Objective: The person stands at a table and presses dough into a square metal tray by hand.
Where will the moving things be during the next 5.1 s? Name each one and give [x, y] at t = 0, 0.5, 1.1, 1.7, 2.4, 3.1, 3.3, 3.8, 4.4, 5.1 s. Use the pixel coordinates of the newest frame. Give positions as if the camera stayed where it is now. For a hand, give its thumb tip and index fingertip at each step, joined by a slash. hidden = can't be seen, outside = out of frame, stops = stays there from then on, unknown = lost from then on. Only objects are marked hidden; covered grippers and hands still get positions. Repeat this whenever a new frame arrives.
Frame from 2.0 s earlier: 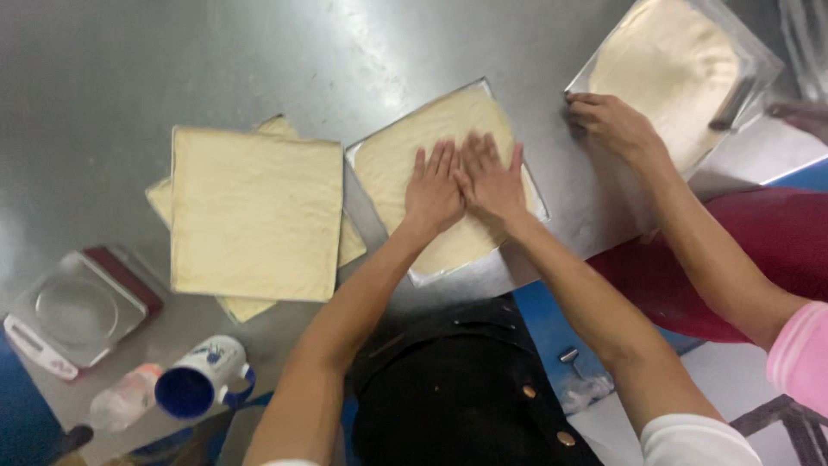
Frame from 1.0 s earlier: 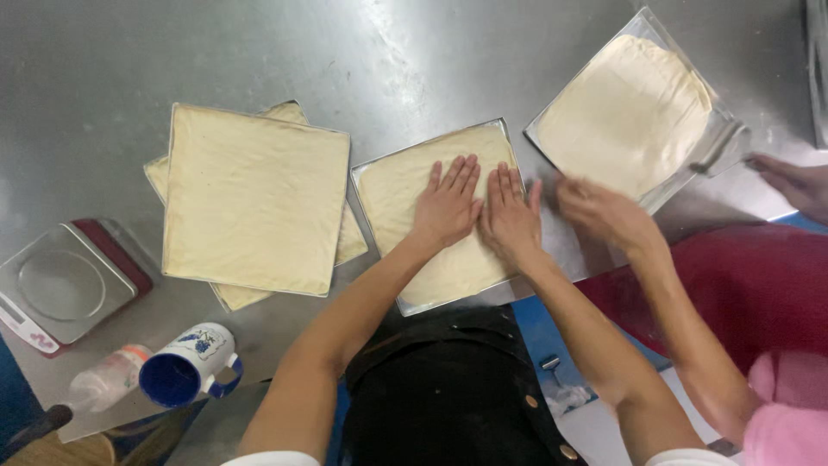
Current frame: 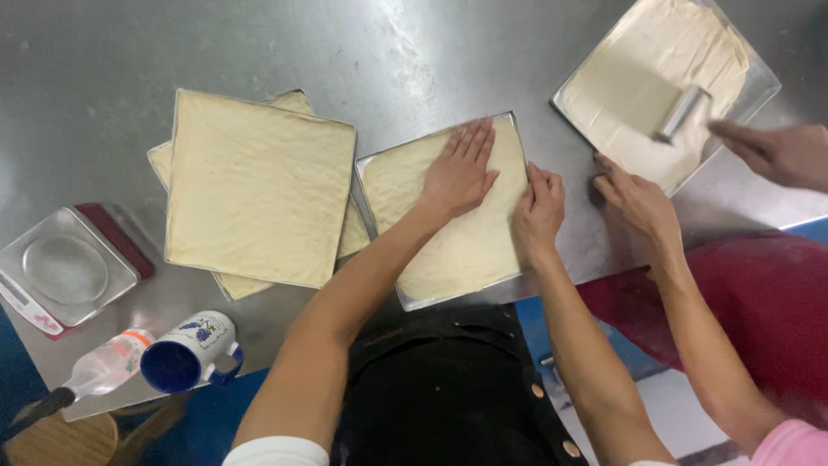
square metal tray of dough: [446, 210] [451, 213] [447, 216] [471, 210] [473, 228] [479, 226] [480, 229] [476, 216] [478, 228] [451, 215]
stack of dough-filled square trays: [260, 190] [260, 190] [260, 190] [260, 190] [260, 190] [260, 190] [260, 190] [260, 190] [260, 190] [243, 189]
left hand: [493, 178]/[484, 135] [515, 170]/[510, 125] [481, 205]/[468, 161] [452, 232]/[432, 191] [409, 224]/[390, 200] [405, 228]/[400, 194] [405, 230]/[401, 195] [408, 232]/[381, 198] [381, 234]/[383, 215] [312, 269]/[327, 270]
right hand: [530, 188]/[529, 167] [532, 188]/[530, 166] [528, 186]/[529, 169] [549, 207]/[550, 192] [439, 207]/[449, 167] [417, 214]/[415, 178] [422, 199]/[420, 164] [406, 167]/[412, 129] [393, 271]/[389, 233] [401, 241]/[405, 202]

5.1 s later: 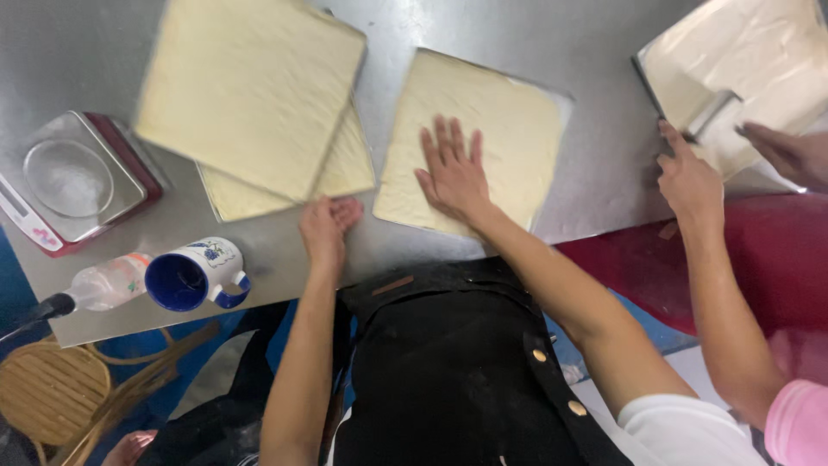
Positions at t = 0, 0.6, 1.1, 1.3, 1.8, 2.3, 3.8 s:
square metal tray of dough: [472, 145] [438, 139] [442, 133] [440, 136] [446, 137] [444, 139] [445, 131]
stack of dough-filled square trays: [256, 101] [226, 54] stops
left hand: [323, 197]/[338, 201] [474, 217]/[472, 171] [520, 162]/[506, 114] [524, 165]/[512, 121] [538, 146]/[522, 106] [531, 115]/[521, 74] [468, 160]/[443, 121]
right hand: [419, 170]/[425, 129] [541, 164]/[550, 140] [536, 177]/[538, 160] [535, 179]/[534, 162] stops

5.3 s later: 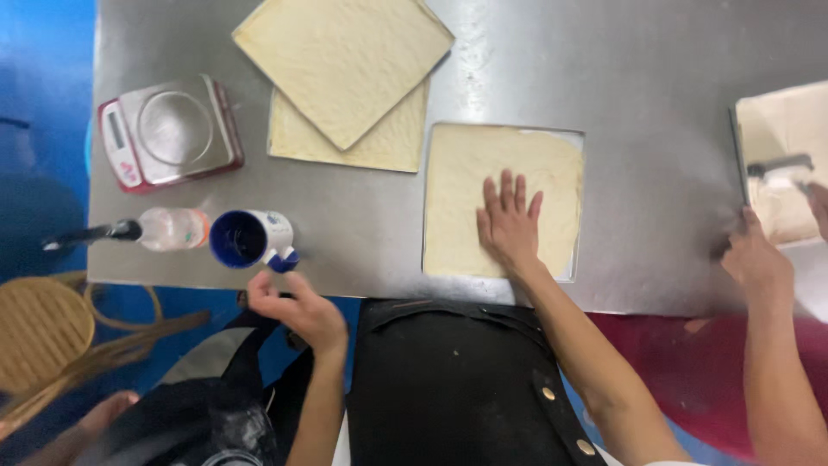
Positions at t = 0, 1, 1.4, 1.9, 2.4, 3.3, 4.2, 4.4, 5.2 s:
square metal tray of dough: [503, 202] [522, 215] [523, 207] [520, 219] [521, 221] [519, 217] [520, 219] [517, 220] [545, 218]
left hand: [295, 271]/[277, 265] [458, 177]/[463, 170] [456, 175]/[461, 168] [457, 176]/[458, 168] [463, 180]/[466, 166] [463, 180]/[466, 166] [461, 178]/[465, 163] [461, 177]/[466, 162] [470, 177]/[454, 147]
right hand: [479, 211]/[489, 178] [462, 202]/[467, 173] [475, 178]/[481, 151] [486, 171]/[503, 140] [496, 186]/[518, 153] [511, 187]/[537, 157] [484, 167]/[496, 136] [479, 167]/[491, 134] [481, 214]/[490, 176]

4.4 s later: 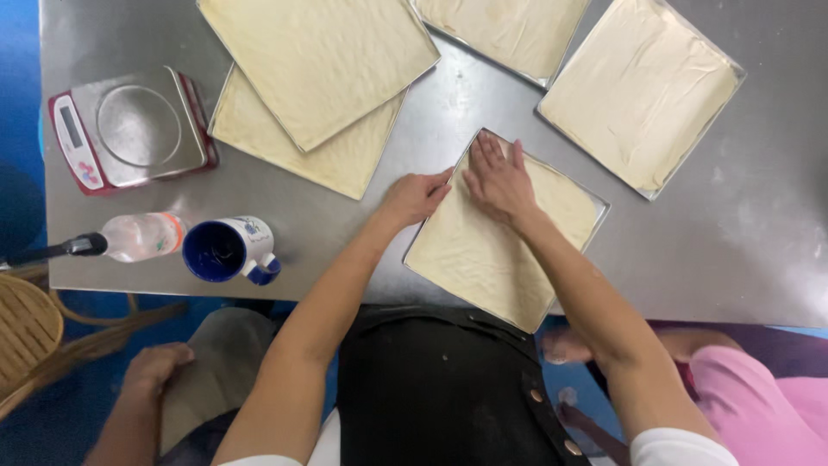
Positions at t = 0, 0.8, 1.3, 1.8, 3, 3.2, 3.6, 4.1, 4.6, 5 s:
square metal tray of dough: [506, 229] [533, 227] [552, 219] [553, 219] [522, 234] [521, 230] [522, 232] [527, 228] [544, 222] [546, 227]
left hand: [450, 185]/[454, 169] [459, 188]/[442, 155] [461, 201]/[470, 187] [461, 202]/[468, 189] [461, 201]/[465, 172] [460, 200]/[465, 169] [460, 197]/[466, 167] [458, 203]/[456, 169] [452, 207]/[460, 191] [451, 207]/[461, 191]
right hand: [468, 175]/[480, 140] [469, 223]/[479, 184] [480, 200]/[499, 170] [515, 167]/[536, 141] [487, 192]/[503, 160] [481, 187]/[494, 156] [477, 182]/[482, 151] [480, 170]/[498, 136] [471, 231]/[481, 197] [477, 204]/[493, 175]

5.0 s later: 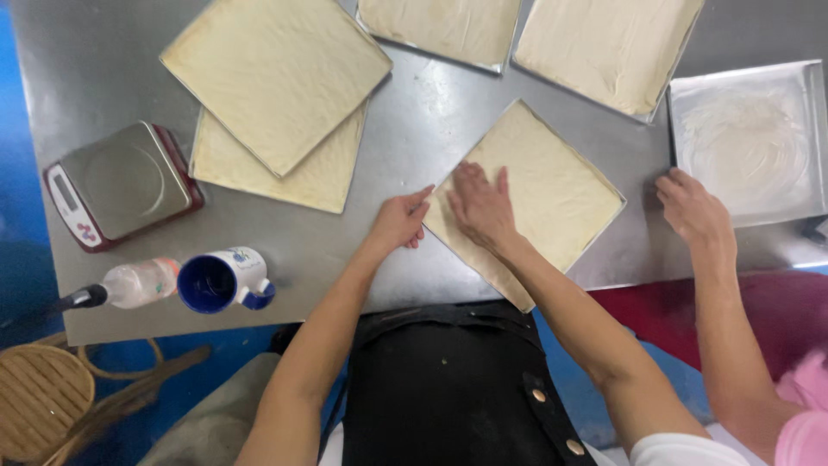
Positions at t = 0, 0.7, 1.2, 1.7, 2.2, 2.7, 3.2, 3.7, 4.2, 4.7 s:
square metal tray of dough: [523, 205] [523, 200] [525, 198] [459, 179] [459, 176] [455, 176] [457, 172] [454, 176] stops
left hand: [426, 202]/[433, 184] [427, 205]/[434, 188] [426, 204]/[430, 185] [437, 224]/[422, 189] [491, 219]/[480, 175] [522, 197]/[524, 157] [529, 191]/[542, 156] [507, 232]/[520, 206] [497, 238]/[506, 208] [497, 248]/[503, 220]
right hand: [451, 194]/[462, 163] [481, 157]/[495, 130] [518, 144]/[540, 119] [522, 216]/[542, 196] stops

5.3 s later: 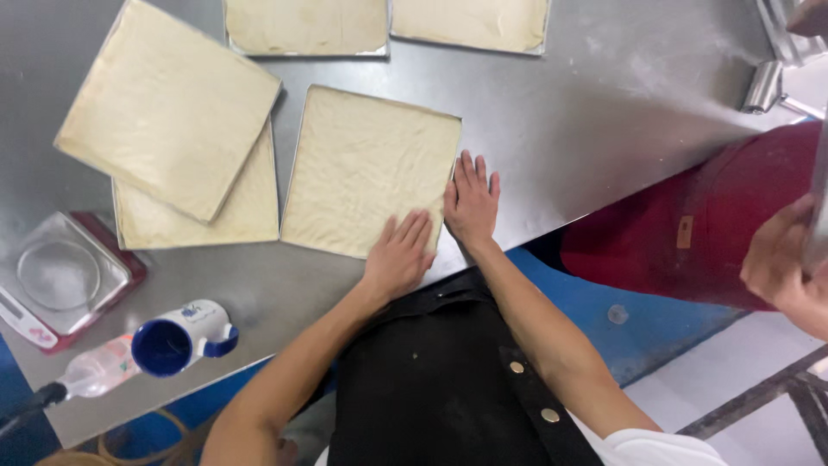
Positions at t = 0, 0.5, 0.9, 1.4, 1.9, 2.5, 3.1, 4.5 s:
left hand: [433, 255]/[428, 219] [424, 231]/[408, 190] [414, 196]/[397, 159] [414, 164]/[390, 133] [388, 155]/[361, 127] [386, 197]/[354, 164] [377, 183]/[347, 148] [187, 368]/[209, 347]

